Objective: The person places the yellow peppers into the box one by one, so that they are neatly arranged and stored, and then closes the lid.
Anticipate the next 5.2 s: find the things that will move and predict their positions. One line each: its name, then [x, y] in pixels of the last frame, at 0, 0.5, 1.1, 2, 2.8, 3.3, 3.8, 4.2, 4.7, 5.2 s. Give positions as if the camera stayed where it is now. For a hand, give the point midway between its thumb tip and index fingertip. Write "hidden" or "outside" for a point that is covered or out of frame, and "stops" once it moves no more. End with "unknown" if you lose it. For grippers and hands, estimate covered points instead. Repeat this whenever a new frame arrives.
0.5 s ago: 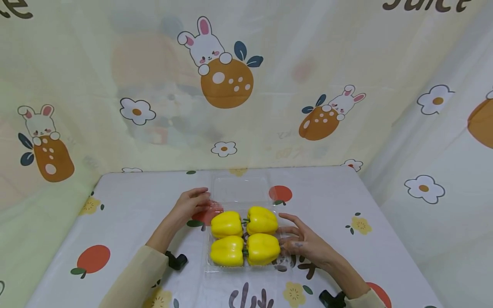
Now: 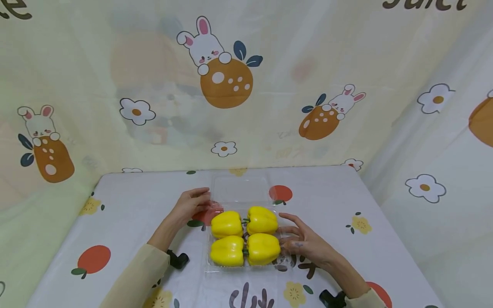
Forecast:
clear plastic clamshell box lid: [242, 187] [242, 181] [242, 175] [243, 175] [244, 183] [246, 192] [247, 211] [248, 225] [248, 232] [247, 234]
left hand: [218, 191] [218, 188] [217, 187] [217, 190] [216, 197] [217, 204] [216, 207] [214, 212] [216, 218] [215, 221]

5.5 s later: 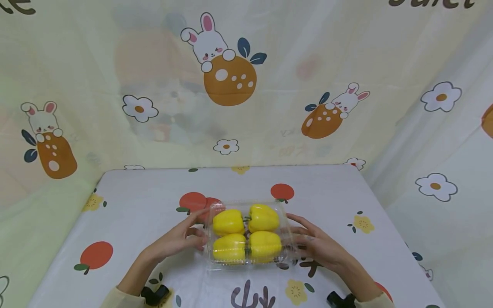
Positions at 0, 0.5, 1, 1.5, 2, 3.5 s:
left hand: [218, 220] [218, 226] [217, 230] [219, 250] [219, 251] [217, 265]
right hand: [295, 222] [297, 227] [296, 235] [293, 244] [293, 249] [297, 262]

